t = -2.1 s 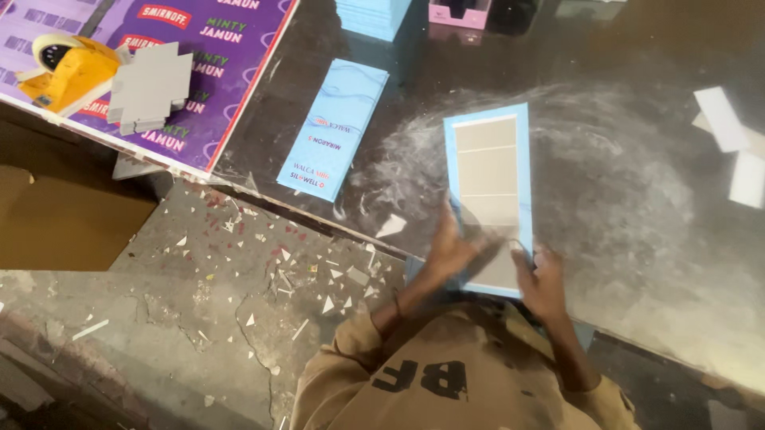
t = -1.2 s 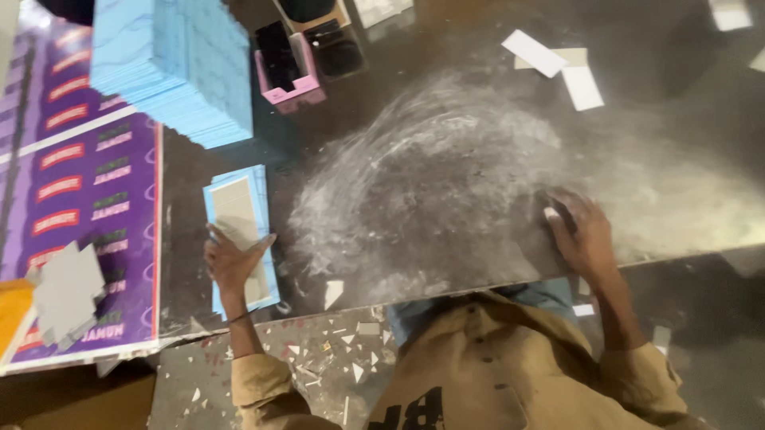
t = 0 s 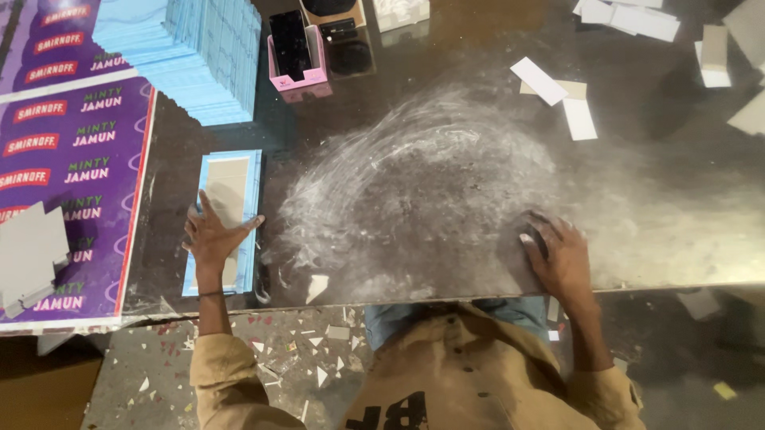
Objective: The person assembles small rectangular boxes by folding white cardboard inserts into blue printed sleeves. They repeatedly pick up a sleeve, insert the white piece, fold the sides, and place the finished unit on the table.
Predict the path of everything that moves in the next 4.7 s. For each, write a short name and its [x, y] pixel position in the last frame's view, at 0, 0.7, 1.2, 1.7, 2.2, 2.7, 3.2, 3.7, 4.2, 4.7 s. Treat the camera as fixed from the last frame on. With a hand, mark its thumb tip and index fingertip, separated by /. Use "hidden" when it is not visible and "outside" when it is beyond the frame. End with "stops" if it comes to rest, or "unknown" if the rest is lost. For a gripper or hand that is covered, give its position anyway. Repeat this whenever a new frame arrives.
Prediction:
blue printed cover with white cardboard panels: hidden hidden outside outside outside [662, 237] [512, 220] [487, 235] [473, 238] [477, 226]
left hand: [262, 222]/[197, 192] [263, 194]/[186, 174] [255, 194]/[206, 151] [352, 227]/[321, 175] [441, 259]/[427, 216] [538, 241]/[547, 229] [438, 213]/[432, 190] [409, 234]/[416, 189] [424, 225]/[434, 195] [433, 225]/[433, 194]
right hand: [525, 238]/[529, 218] [524, 238]/[527, 218] [514, 248]/[511, 234] [714, 292]/[717, 289] outside [575, 281]/[571, 285] [541, 293]/[529, 262] [491, 220]/[478, 183] [489, 220]/[488, 200] [487, 222]/[486, 194]

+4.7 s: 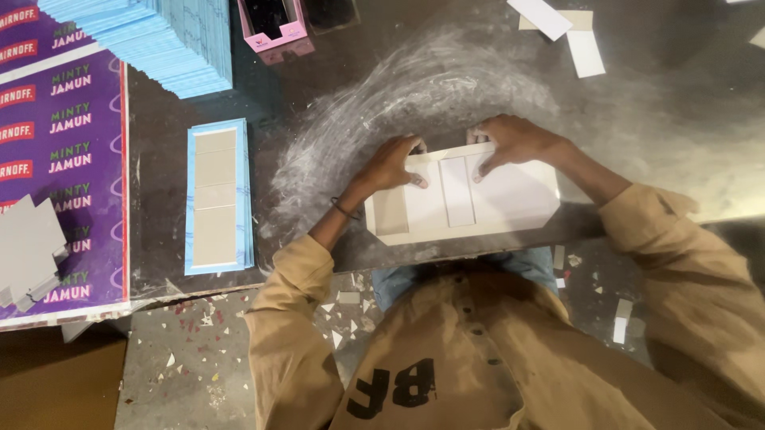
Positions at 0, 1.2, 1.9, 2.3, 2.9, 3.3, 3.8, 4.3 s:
blue printed cover with white cardboard panels: [461, 191] [457, 186] [437, 177] [438, 182] [451, 188] [452, 191] [512, 185] [503, 145]
left hand: [424, 188]/[422, 156] [417, 198]/[418, 161] [401, 211]/[393, 178] [400, 211]/[390, 183] [403, 217]/[395, 183] [394, 214]/[383, 177] [442, 246]/[435, 211] [506, 294]/[512, 259]
right hand: [480, 181]/[478, 151] [480, 179]/[474, 151] [484, 193]/[484, 161] [456, 201]/[466, 160] [413, 218]/[415, 182] [576, 181]/[594, 151] [540, 259]/[512, 271] [545, 203]/[537, 186]

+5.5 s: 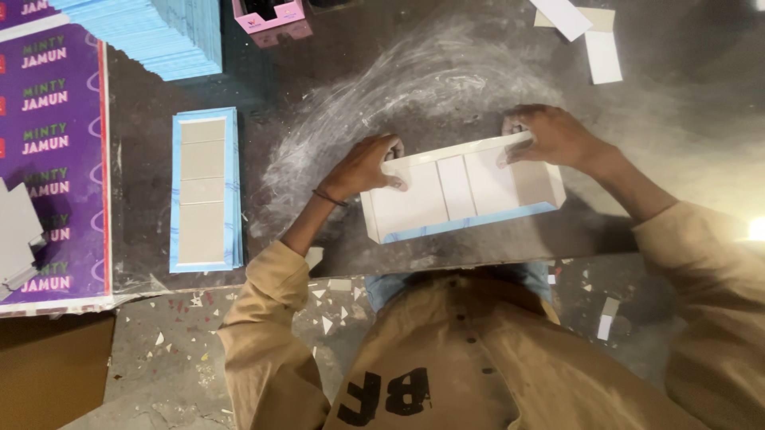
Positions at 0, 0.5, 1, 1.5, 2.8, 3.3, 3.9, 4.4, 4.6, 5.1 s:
blue printed cover with white cardboard panels: [460, 188] [465, 188] [463, 192] [464, 192] [463, 198] [473, 204] [469, 221] [455, 187] [455, 173] [456, 178]
left hand: [404, 193]/[396, 162] [417, 181]/[412, 153] [451, 199]/[439, 155] [453, 198]/[443, 162] [383, 208]/[393, 177] [384, 202]/[383, 169] [408, 228]/[406, 230] [428, 150]/[430, 137] [433, 118]/[430, 99] [425, 105]/[421, 83]
right hand: [505, 165]/[511, 134] [495, 178]/[503, 140] [491, 183]/[493, 130] [503, 180]/[501, 148] [521, 173]/[543, 139] [460, 228]/[453, 201] [512, 258]/[485, 265] [486, 192]/[493, 159] [484, 174]/[491, 142] [476, 104]/[470, 88]

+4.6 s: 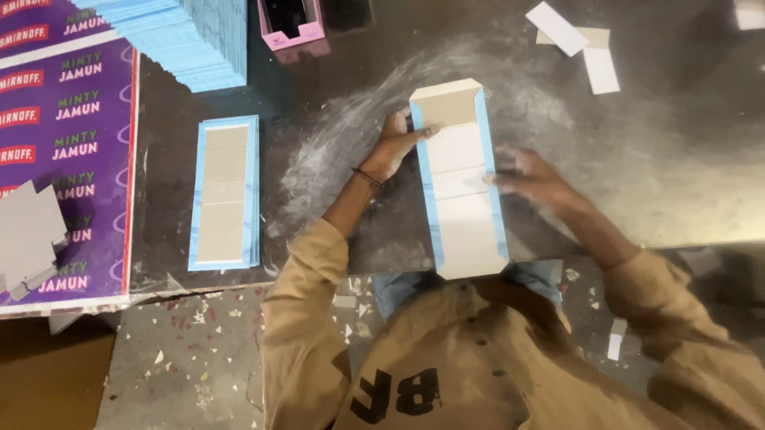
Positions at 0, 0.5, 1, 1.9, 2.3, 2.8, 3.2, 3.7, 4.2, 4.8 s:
blue printed cover with white cardboard panels: [459, 180] [460, 188] [464, 199] [469, 204] [474, 205] [477, 205] [482, 175] [469, 210] [475, 214] [476, 218]
left hand: [437, 129]/[434, 114] [430, 120]/[426, 101] [435, 137]/[433, 115] [430, 155]/[429, 143] [427, 151]/[430, 127] [429, 179]/[425, 139] [424, 258]/[417, 241] [438, 144]/[437, 141] [441, 153]/[439, 139] [442, 163]/[448, 140]
right hand: [487, 179]/[492, 151] [477, 118]/[471, 105] [473, 131]/[470, 107] [450, 167]/[451, 129] [476, 146]/[485, 110] [574, 263]/[546, 272] [562, 196]/[559, 184] [496, 148]/[494, 138] [489, 139]/[487, 135] [487, 154]/[482, 141]

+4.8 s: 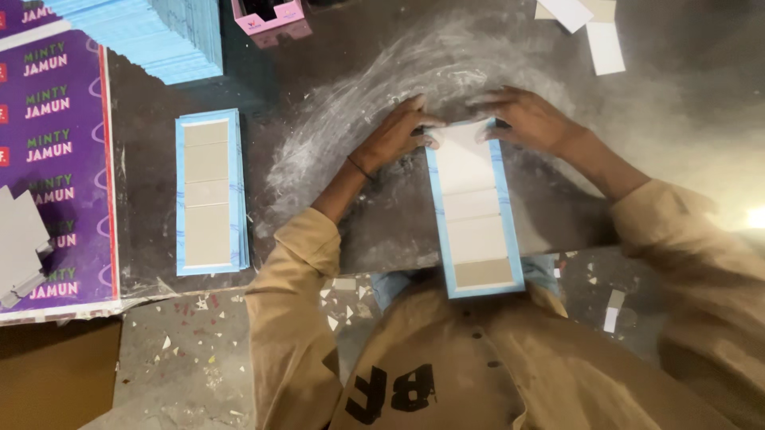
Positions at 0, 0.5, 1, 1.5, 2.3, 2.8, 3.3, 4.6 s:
blue printed cover with white cardboard panels: [473, 208] [475, 209] [478, 204] [475, 207] [477, 208] [472, 210] [482, 204] [226, 190]
left hand: [437, 151]/[443, 126] [436, 157]/[444, 130] [431, 154]/[432, 121] [439, 159]/[430, 125] [445, 174]/[424, 130] [443, 172]/[421, 131] [486, 290]/[468, 221] [256, 227]/[169, 220]
right hand: [484, 141]/[479, 126] [452, 176]/[454, 133] [479, 150]/[503, 106] [475, 155]/[494, 111] [484, 154]/[485, 113] [522, 296]/[520, 266] [513, 270]/[508, 253] [499, 228]/[494, 215]

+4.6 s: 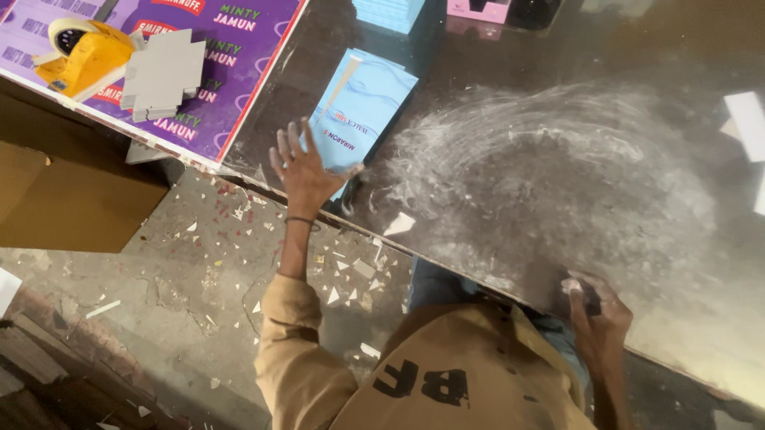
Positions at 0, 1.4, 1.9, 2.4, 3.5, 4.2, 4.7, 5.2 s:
blue printed cover with white cardboard panels: [356, 123] [341, 121] [347, 120] [346, 119] stops
left hand: [358, 167]/[301, 121] [358, 148]/[294, 107] [362, 156]/[310, 102] [390, 120]/[337, 57] [367, 138]/[308, 84] [345, 184]/[293, 120] [299, 188]/[285, 189] [315, 186]/[315, 175]
right hand: [576, 283]/[576, 269] [576, 286]/[575, 272] [575, 285]/[576, 272] [573, 276]/[575, 265] [572, 278]/[575, 266] [568, 281]/[569, 268] [490, 196]/[480, 171] [375, 52]/[376, 52]

